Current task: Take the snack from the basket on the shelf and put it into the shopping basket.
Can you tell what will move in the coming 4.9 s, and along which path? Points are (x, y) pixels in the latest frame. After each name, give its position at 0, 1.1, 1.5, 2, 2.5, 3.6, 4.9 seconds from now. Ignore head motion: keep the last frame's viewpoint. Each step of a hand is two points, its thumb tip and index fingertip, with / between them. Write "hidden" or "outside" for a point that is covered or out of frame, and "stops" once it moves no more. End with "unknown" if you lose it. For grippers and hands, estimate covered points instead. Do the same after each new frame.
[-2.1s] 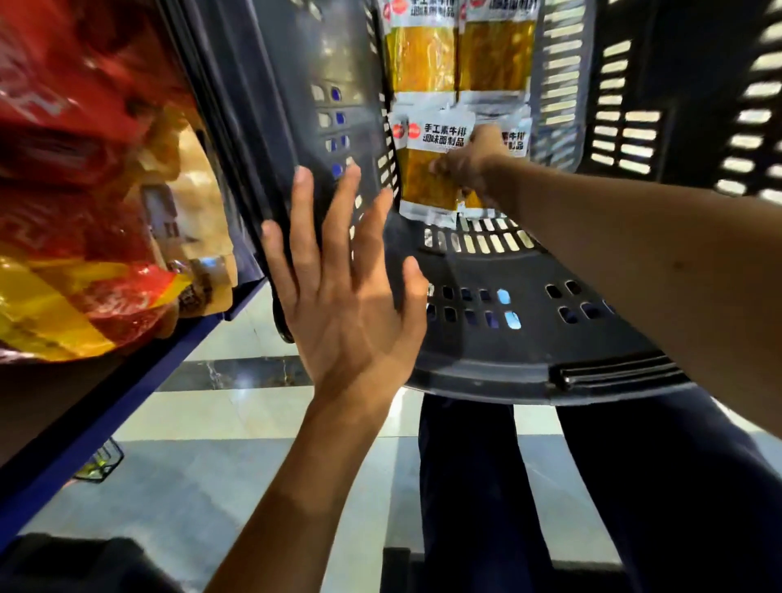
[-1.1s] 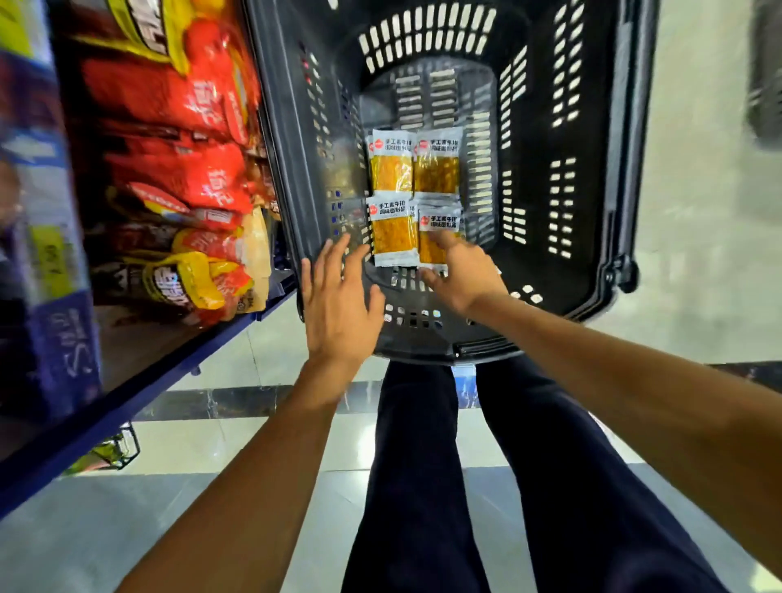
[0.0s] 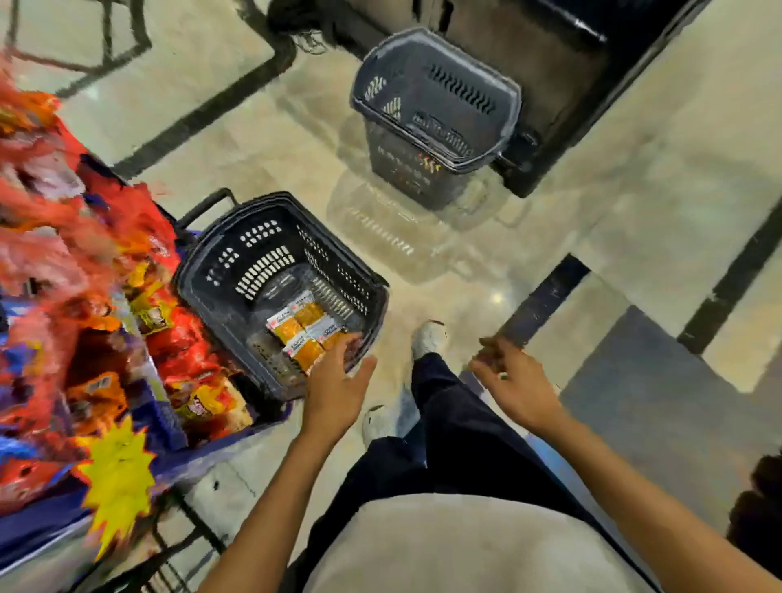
left hand: (377, 351)/(368, 331) (775, 322)/(775, 312) outside outside outside outside outside
right hand: (474, 363)/(481, 345) outside outside outside outside outside unknown

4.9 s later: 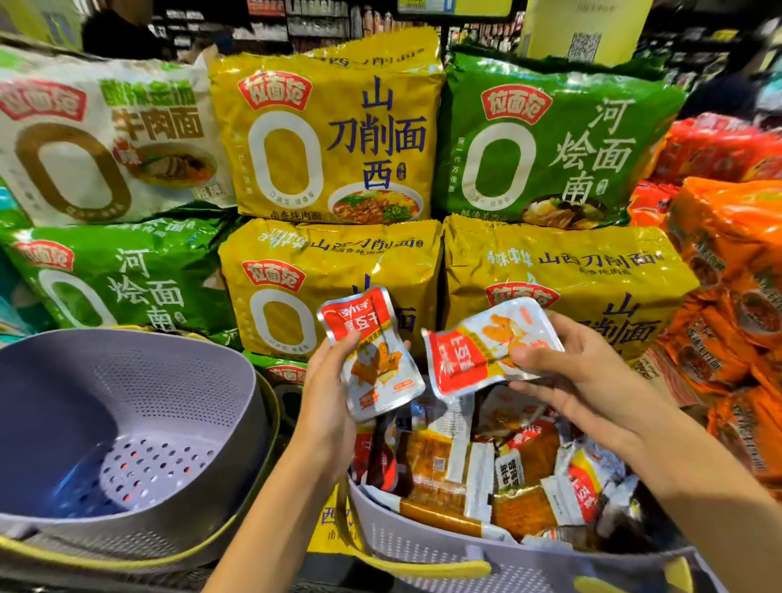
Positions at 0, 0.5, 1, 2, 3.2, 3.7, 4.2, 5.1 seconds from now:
bunch of red-and-white tofu snack packets: (371, 352) (410, 368) (420, 381) (412, 379) (392, 376) (273, 406) (297, 437) (285, 450)
second bunch of red-and-white tofu snack packets: hidden hidden hidden hidden hidden hidden (442, 401) (414, 452)
left hand: (363, 328)/(377, 312) (412, 351)/(415, 341) (416, 359)/(418, 349) (411, 353)/(416, 341) (392, 339)/(411, 334) (259, 380)/(287, 376) (282, 404)/(312, 397) (270, 419)/(298, 409)
right hand: (505, 357)/(500, 320) (420, 388)/(450, 356) (569, 457)/(549, 430) (468, 356)/(477, 362) (393, 350)/(411, 331) (371, 460)/(419, 462) (464, 383)/(462, 378) (391, 415)/(373, 390)

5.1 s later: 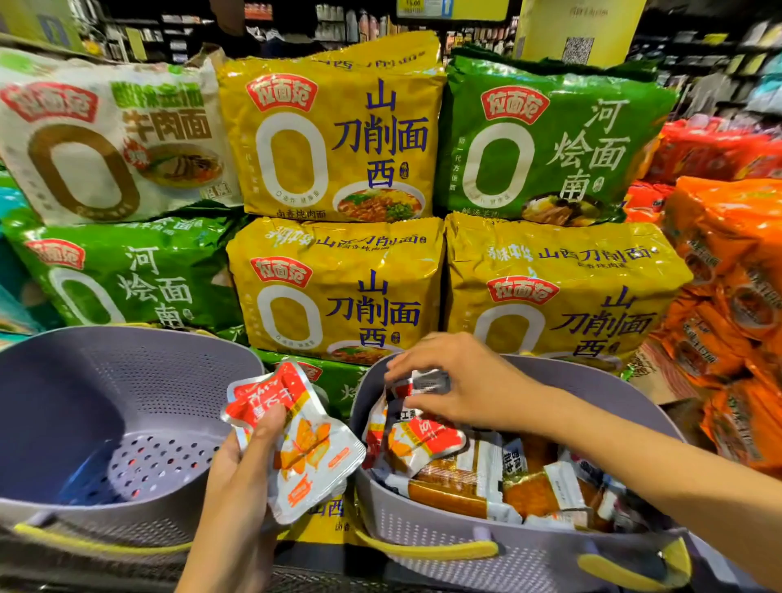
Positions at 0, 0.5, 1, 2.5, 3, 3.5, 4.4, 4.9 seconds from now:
bunch of red-and-white tofu snack packets: (297, 440) (293, 440) (307, 432) (337, 408) (308, 415) (276, 422) (293, 413) (284, 412)
second bunch of red-and-white tofu snack packets: (422, 438) (422, 438) (422, 438) (422, 438) (422, 438) (422, 438) (401, 427) (390, 426)
left hand: (283, 409)/(308, 401) (280, 414)/(302, 406) (294, 403)/(315, 396) (322, 356)/(340, 364) unknown
right hand: (399, 406)/(380, 382) (417, 386)/(427, 380) (452, 370)/(450, 361) (513, 398)/(519, 400) (435, 362)/(448, 361) (433, 401)/(444, 385) (400, 407)/(404, 397) (422, 474)/(388, 382)

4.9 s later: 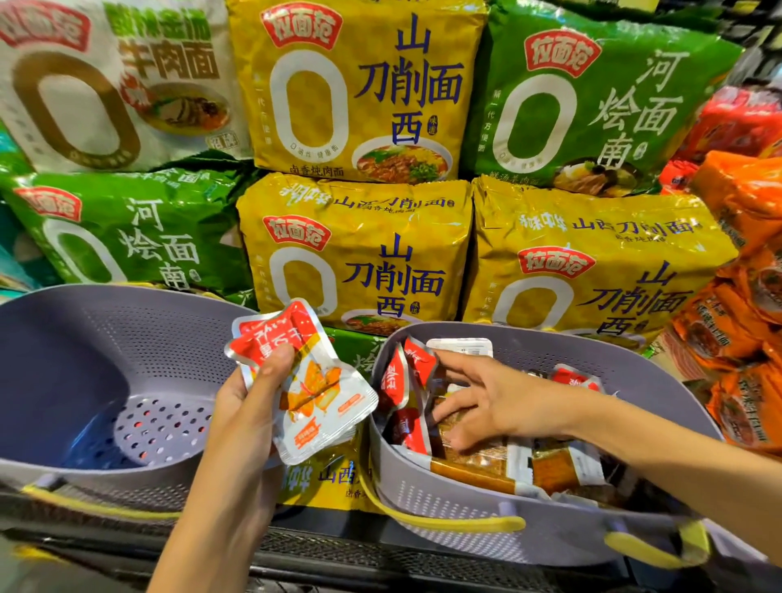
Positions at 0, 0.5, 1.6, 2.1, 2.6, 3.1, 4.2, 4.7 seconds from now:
bunch of red-and-white tofu snack packets: (303, 380) (301, 377) (295, 378) (293, 376) (302, 377) (305, 384) outside outside
second bunch of red-and-white tofu snack packets: (409, 397) (402, 396) (404, 384) (403, 386) (400, 375) (423, 373) outside outside
left hand: (292, 344)/(311, 350) (291, 346)/(309, 342) (286, 344)/(309, 341) (279, 345)/(305, 342) (288, 347)/(310, 345) (290, 353)/(313, 347) outside outside
right hand: (442, 446)/(407, 353) (408, 440)/(390, 340) (405, 447)/(389, 350) (390, 362)/(377, 363) (357, 383)/(378, 386) (404, 355)/(407, 358) outside unknown

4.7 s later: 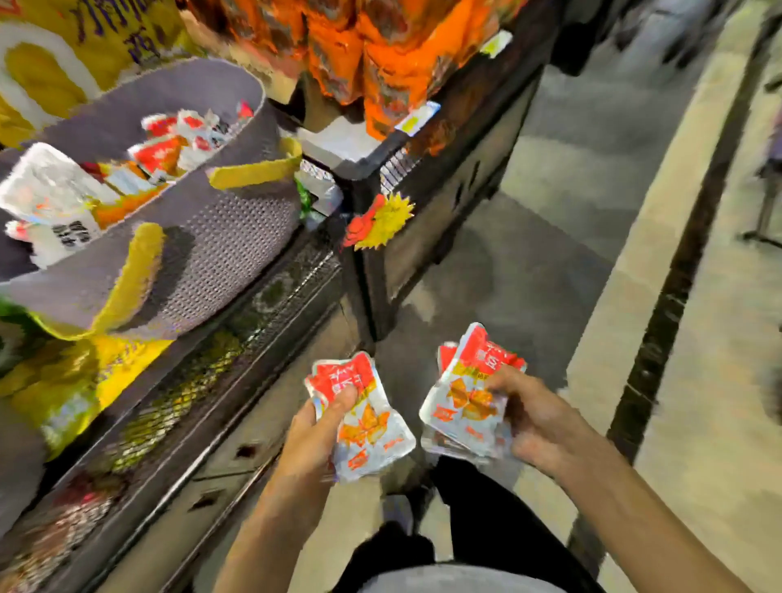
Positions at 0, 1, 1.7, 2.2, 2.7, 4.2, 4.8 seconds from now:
bunch of red-and-white tofu snack packets: (359, 416) outside outside outside outside outside outside
second bunch of red-and-white tofu snack packets: (472, 394) outside outside outside outside outside outside
left hand: (376, 381)/(375, 397) outside outside outside outside outside outside
right hand: (485, 397)/(448, 375) outside outside outside outside outside outside

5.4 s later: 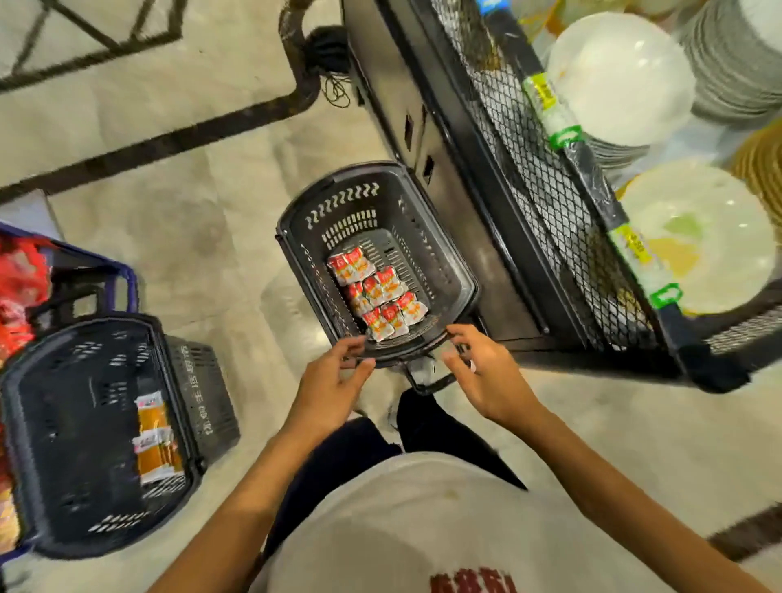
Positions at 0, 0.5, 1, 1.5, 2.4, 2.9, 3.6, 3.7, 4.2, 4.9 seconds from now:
left hand: (374, 359)/(371, 336) (446, 519)/(464, 493) outside outside unknown
right hand: (444, 354)/(446, 329) (492, 584)/(508, 553) outside outside unknown

